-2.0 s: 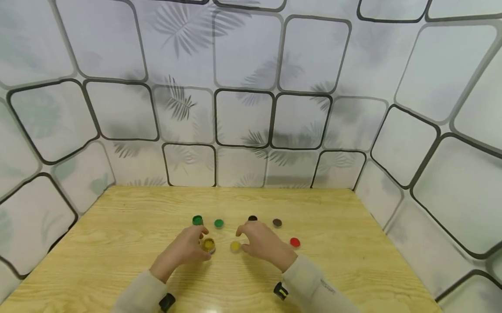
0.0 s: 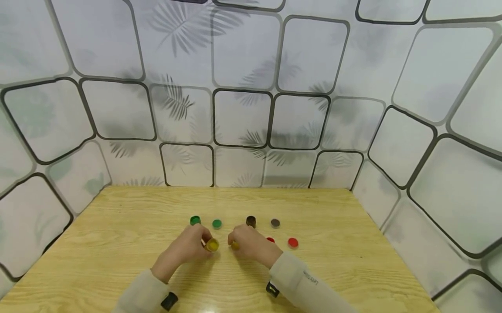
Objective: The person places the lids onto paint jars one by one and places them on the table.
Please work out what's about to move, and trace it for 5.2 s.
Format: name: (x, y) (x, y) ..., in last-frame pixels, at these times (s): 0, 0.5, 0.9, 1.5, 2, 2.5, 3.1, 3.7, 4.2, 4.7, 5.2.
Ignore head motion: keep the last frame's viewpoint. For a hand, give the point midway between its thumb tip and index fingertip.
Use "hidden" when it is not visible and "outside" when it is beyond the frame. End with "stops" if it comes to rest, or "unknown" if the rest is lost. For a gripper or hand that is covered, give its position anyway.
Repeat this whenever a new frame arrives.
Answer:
yellow jar lid: (235, 245) (235, 245) (233, 241) (227, 244) stops
left hand: (214, 250) (217, 250) (218, 251) (221, 253) (223, 255) stops
right hand: (231, 248) (231, 248) (228, 244) (224, 245) (224, 247) (224, 247) (223, 246) (223, 246) (224, 240) (225, 248) (225, 246)

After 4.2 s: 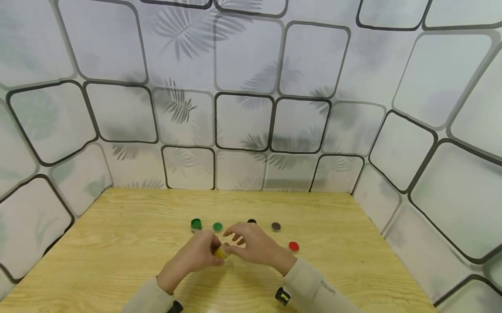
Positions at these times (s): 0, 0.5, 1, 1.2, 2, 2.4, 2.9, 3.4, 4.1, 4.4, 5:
right hand: (224, 243) (225, 250) (226, 249) (225, 248) (225, 247) (225, 245) (226, 252) (227, 251) (226, 249) (225, 247) (227, 253)

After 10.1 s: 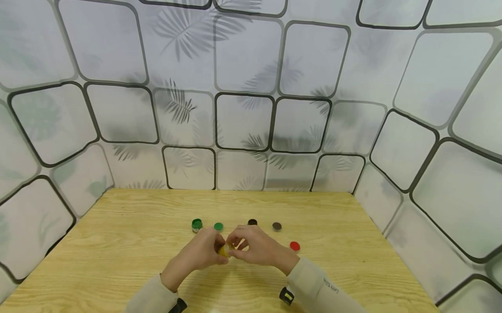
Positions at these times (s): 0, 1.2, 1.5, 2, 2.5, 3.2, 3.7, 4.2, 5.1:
right hand: (227, 249) (227, 248) (230, 250) (230, 248) (229, 247) (229, 249) (228, 245) (229, 244) (237, 235)

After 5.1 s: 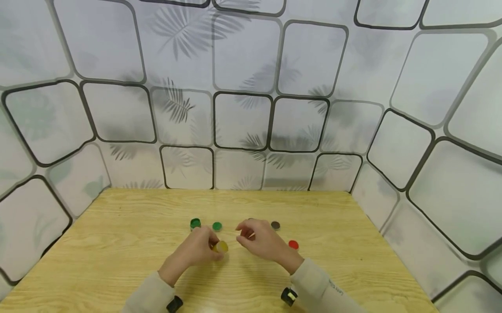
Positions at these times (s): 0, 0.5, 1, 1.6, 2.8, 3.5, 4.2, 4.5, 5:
green paint jar: (195, 224) (195, 224) (195, 224) (195, 224) (195, 224) (198, 220) (207, 227) stops
left hand: (223, 254) (223, 258) (220, 260) (211, 252) (196, 227) (201, 223) (211, 231) (214, 234) (212, 236)
right hand: (236, 234) (236, 234) (232, 232) (236, 229) (234, 232) (232, 230) (220, 225) (215, 227) (218, 231)

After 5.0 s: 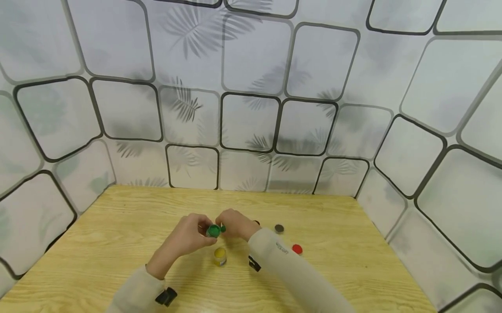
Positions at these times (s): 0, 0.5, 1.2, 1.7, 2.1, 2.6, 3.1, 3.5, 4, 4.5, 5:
green paint jar: (213, 231) (216, 234) (223, 241) (225, 242) (225, 242) (226, 244) (228, 247) (229, 248) (230, 248) stops
green jar lid: (223, 229) (231, 233) (245, 238) (240, 238) (236, 240) (235, 241) (234, 245) (235, 245) (235, 245) stops
left hand: (216, 237) (219, 238) (226, 245) (229, 246) (229, 246) (232, 249) (234, 252) (234, 253) (237, 253) stops
right hand: (221, 232) (228, 235) (240, 241) (236, 240) (233, 241) (232, 243) (232, 244) (232, 246) (232, 244) stops

